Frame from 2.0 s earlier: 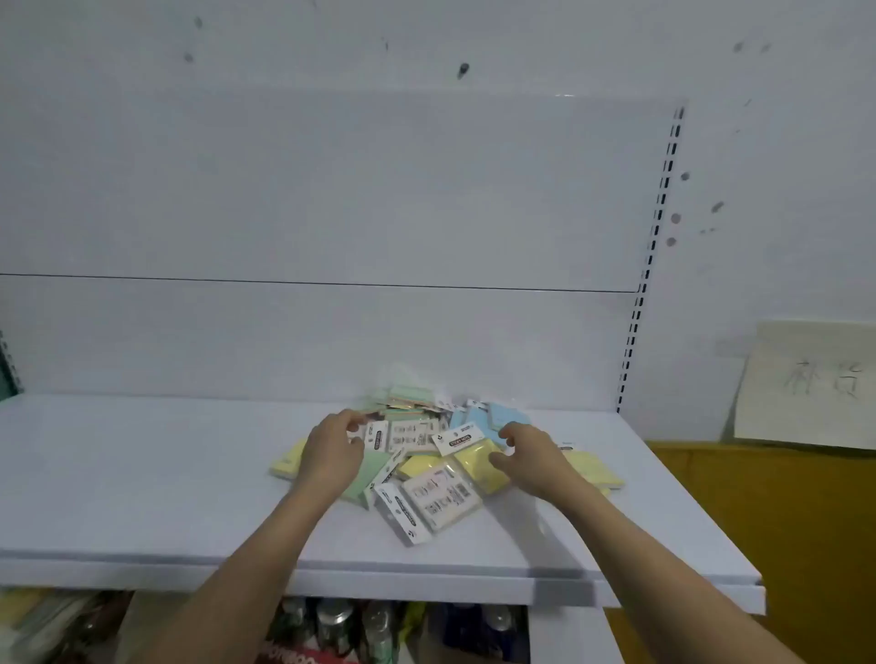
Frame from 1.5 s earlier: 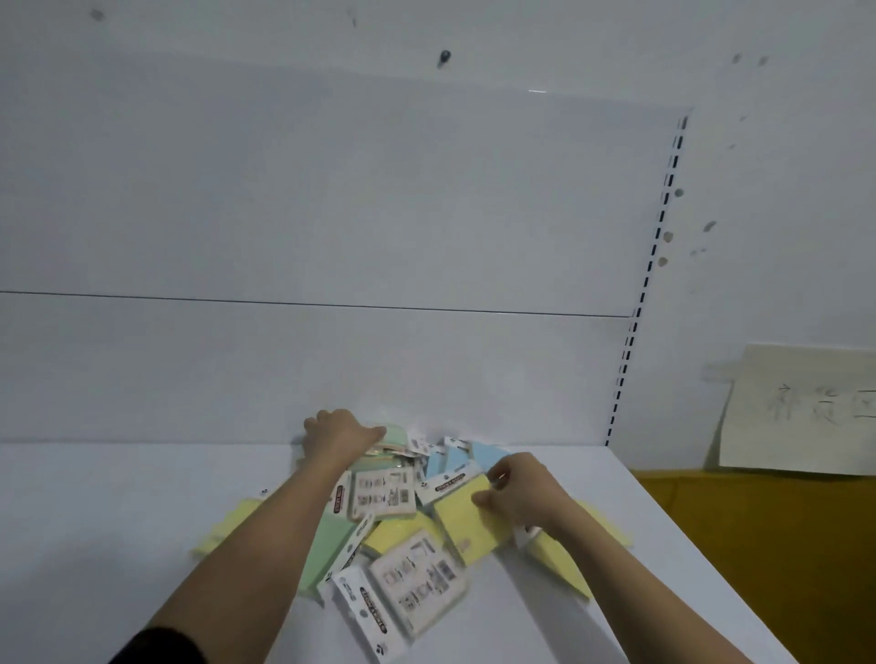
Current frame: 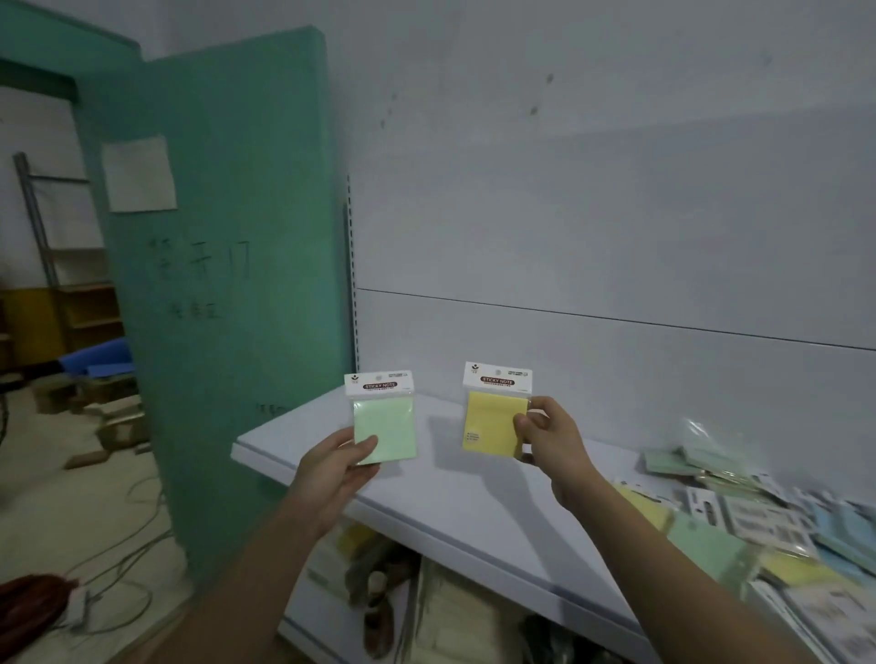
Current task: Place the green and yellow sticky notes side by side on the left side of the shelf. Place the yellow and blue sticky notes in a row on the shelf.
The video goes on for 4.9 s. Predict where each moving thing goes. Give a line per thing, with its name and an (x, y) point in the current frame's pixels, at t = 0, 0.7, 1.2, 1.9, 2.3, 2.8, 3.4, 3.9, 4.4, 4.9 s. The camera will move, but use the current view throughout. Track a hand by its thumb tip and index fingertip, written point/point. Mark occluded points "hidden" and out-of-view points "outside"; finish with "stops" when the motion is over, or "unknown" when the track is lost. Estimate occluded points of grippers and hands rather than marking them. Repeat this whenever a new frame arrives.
green sticky note pack: (382, 418) (323, 391) (374, 368) (381, 371) (385, 372) (379, 360) (378, 368) stops
yellow sticky note pack: (495, 411) (405, 383) (417, 381) (427, 381) stops
yellow sticky note pack: (643, 507) (643, 507) (643, 507) (643, 507) (643, 507) (643, 507) (643, 507) (627, 507) (634, 468) (727, 443)
blue sticky note pack: (854, 524) (854, 524) (854, 524) (854, 524) (854, 524) (854, 524) (854, 524) (854, 524) (854, 524) outside
left hand: (375, 443)/(375, 432) (313, 408)/(307, 398) (363, 381)/(356, 370) (367, 379)/(365, 372) (369, 380)/(366, 372) (381, 367)/(382, 356) (544, 431)/(549, 421) (628, 502)/(601, 477) (624, 460)/(618, 448) (713, 434)/(703, 420)
right hand: (523, 420)/(516, 413) (417, 394)/(413, 382) (427, 388)/(426, 377) (435, 397)/(438, 379) (437, 394)/(441, 379) (446, 375)/(452, 378) (595, 462)/(616, 461) (798, 570)/(810, 556) outside outside

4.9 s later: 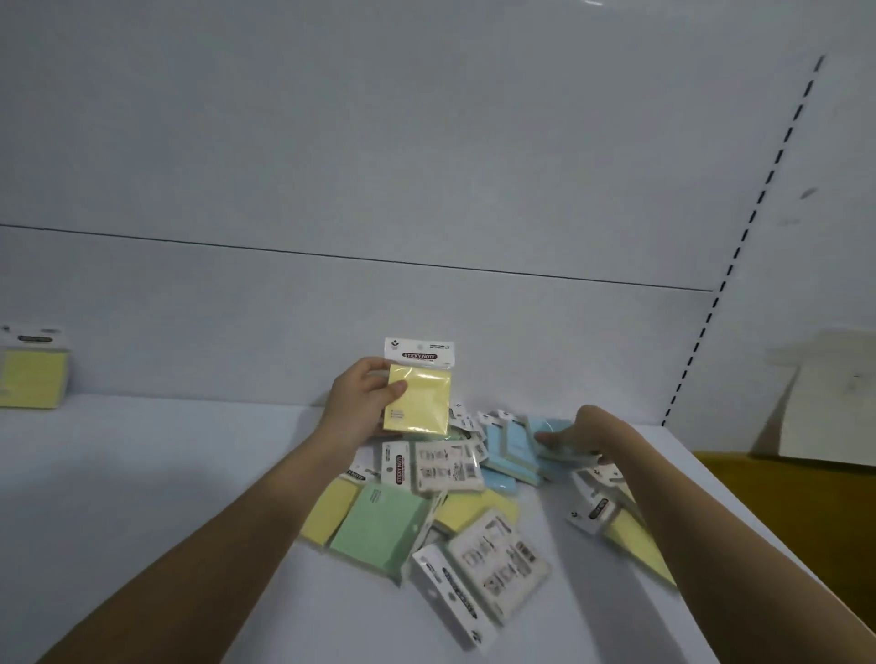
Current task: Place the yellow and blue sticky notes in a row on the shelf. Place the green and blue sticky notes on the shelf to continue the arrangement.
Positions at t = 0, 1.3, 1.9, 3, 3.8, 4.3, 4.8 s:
yellow sticky note pack: (419, 390) outside outside (27, 376) stops
blue sticky note pack: (553, 438) (53, 411) (113, 389) (146, 376) (137, 377) stops
left hand: (403, 385)/(396, 369) outside outside outside outside outside (52, 609)/(122, 541)
right hand: (536, 433)/(577, 442) (51, 430)/(64, 405) (112, 402)/(118, 385) (172, 372)/(180, 373) (170, 392)/(179, 393) (23, 493)/(78, 483) outside/(236, 604)

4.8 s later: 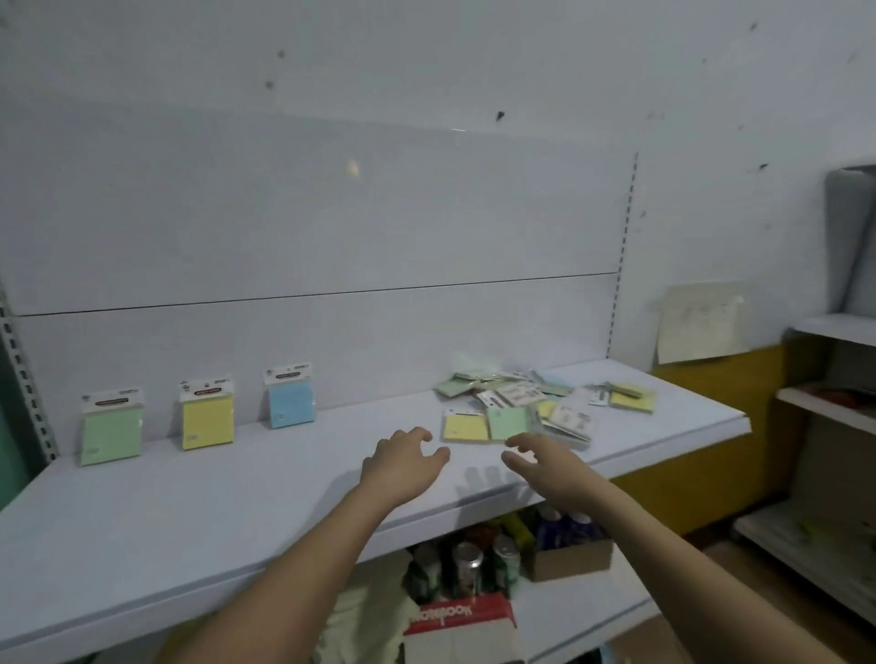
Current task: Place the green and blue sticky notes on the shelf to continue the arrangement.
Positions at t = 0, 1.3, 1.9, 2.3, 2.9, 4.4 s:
green sticky note pack: (509, 423) (520, 407) (511, 368) (506, 365) (462, 354) (232, 414)
blue sticky note pack: (553, 387) (553, 387) (547, 379) (550, 359) (510, 327) (301, 397)
left hand: (447, 445)/(431, 434) (521, 399)/(517, 391) (514, 368)/(507, 365) (511, 365)/(505, 362) (471, 367)/(462, 358) (221, 430)/(213, 413)
right hand: (502, 448)/(504, 438) (571, 360)/(566, 360) (551, 370)/(559, 372) (570, 354)/(570, 351) (534, 332)/(529, 324) (312, 398)/(316, 392)

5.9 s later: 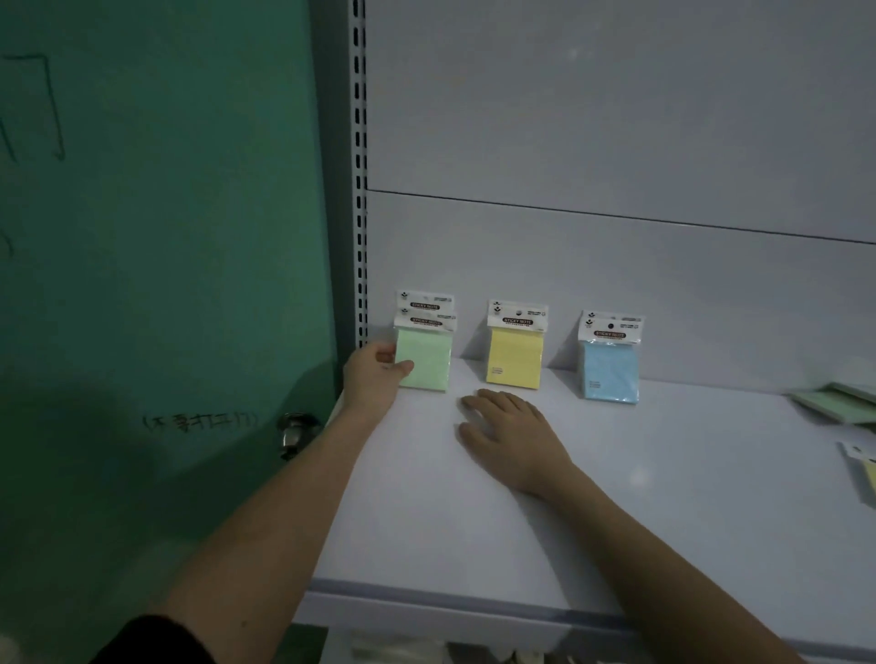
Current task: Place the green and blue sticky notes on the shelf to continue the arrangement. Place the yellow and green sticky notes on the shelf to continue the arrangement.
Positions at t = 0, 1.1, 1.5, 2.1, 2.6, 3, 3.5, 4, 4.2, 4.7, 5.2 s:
yellow sticky note pack: (865, 468) (865, 468) (865, 468) (865, 468) outside (841, 459) (844, 440) (838, 483) (767, 534) (505, 634) (532, 411)
green sticky note pack: hidden hidden hidden outside outside outside outside outside (847, 462) (610, 526) (653, 418)
left hand: (411, 364)/(400, 353) (409, 366)/(387, 338) (506, 384)/(492, 355) outside outside/(875, 465) outside/(812, 424) outside/(830, 412) (869, 518)/(821, 468) (798, 575)/(738, 519) outside/(457, 610) (519, 452)/(495, 396)
right hand: (464, 422)/(463, 395) (464, 420)/(467, 398) (559, 419)/(557, 409) outside outside outside outside outside outside (658, 550)/(649, 518) (680, 438)/(673, 413)

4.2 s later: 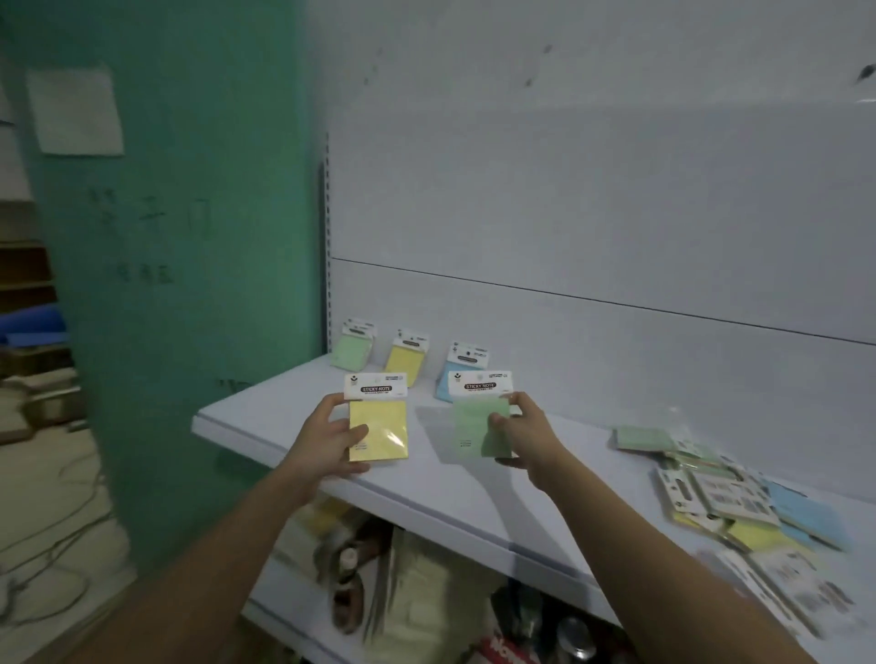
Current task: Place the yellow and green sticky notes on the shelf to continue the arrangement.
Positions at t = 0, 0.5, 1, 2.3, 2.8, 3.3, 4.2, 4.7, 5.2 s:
yellow sticky note pack: (376, 418) (237, 412) (337, 366) (398, 364) stops
green sticky note pack: (482, 416) (325, 407) (418, 390) (443, 366) (393, 344) (350, 352) stops
left hand: (370, 430)/(360, 404) (215, 440)/(222, 399) (320, 384)/(319, 355) (375, 366)/(378, 355) (306, 390)/(319, 378) (303, 385)/(317, 372) (302, 385)/(315, 378) (359, 401)/(371, 395) (572, 507)/(576, 492)
right hand: (498, 418)/(497, 409) (327, 416)/(329, 401) (421, 400)/(424, 387) (444, 371)/(445, 364) (388, 354)/(392, 345) (344, 355)/(353, 354) (329, 378)/(329, 379) (395, 418)/(413, 421) (683, 555)/(690, 562)

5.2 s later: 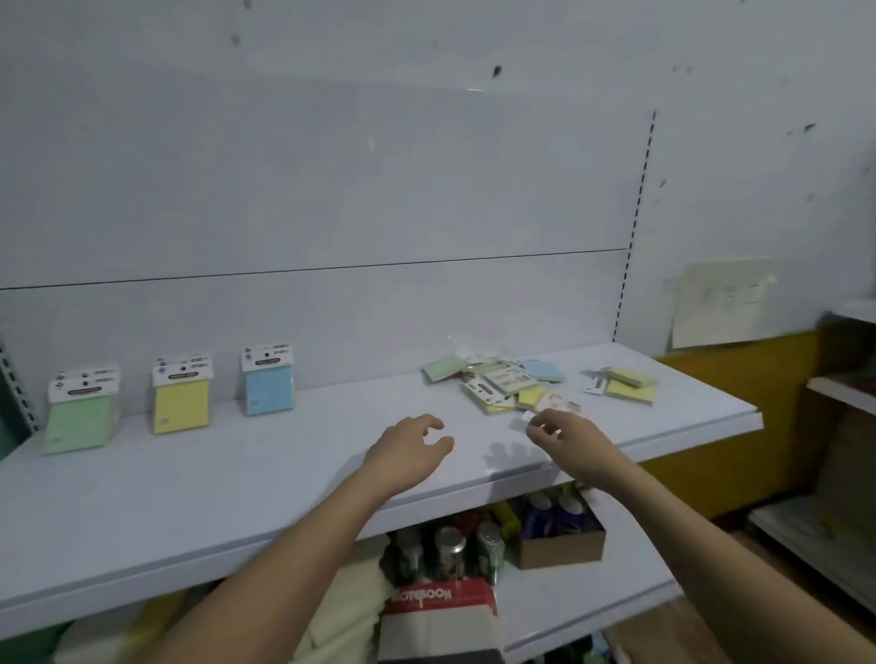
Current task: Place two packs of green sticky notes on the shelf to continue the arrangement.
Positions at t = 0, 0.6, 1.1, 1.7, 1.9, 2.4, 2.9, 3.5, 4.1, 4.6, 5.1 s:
green sticky note pack: (445, 368) (445, 368) (478, 361) (503, 351) (520, 321) (462, 346) (190, 502) (22, 505) (40, 435) (66, 423) (51, 421)
green sticky note pack: (504, 382) (504, 382) (504, 387) (552, 333) (566, 325) (508, 346) (294, 433) (160, 444) (145, 404) (152, 411) (146, 405)
left hand: (452, 435)/(445, 424) (468, 380)/(473, 371) (474, 358)/(468, 361) (502, 349)/(494, 334) (515, 321)/(512, 317) (460, 347)/(452, 347) (191, 545)/(163, 533) (8, 548)/outside (24, 467)/(17, 447) (56, 442)/(43, 433) (19, 469)/(25, 451)
right hand: (527, 424)/(527, 427) (544, 377)/(542, 369) (513, 391)/(499, 365) (574, 324)/(567, 333) (592, 320)/(582, 329) (538, 352)/(525, 345) (329, 438)/(317, 430) (182, 444)/(178, 438) (152, 419)/(154, 410) (151, 423)/(153, 412) (143, 417)/(137, 408)

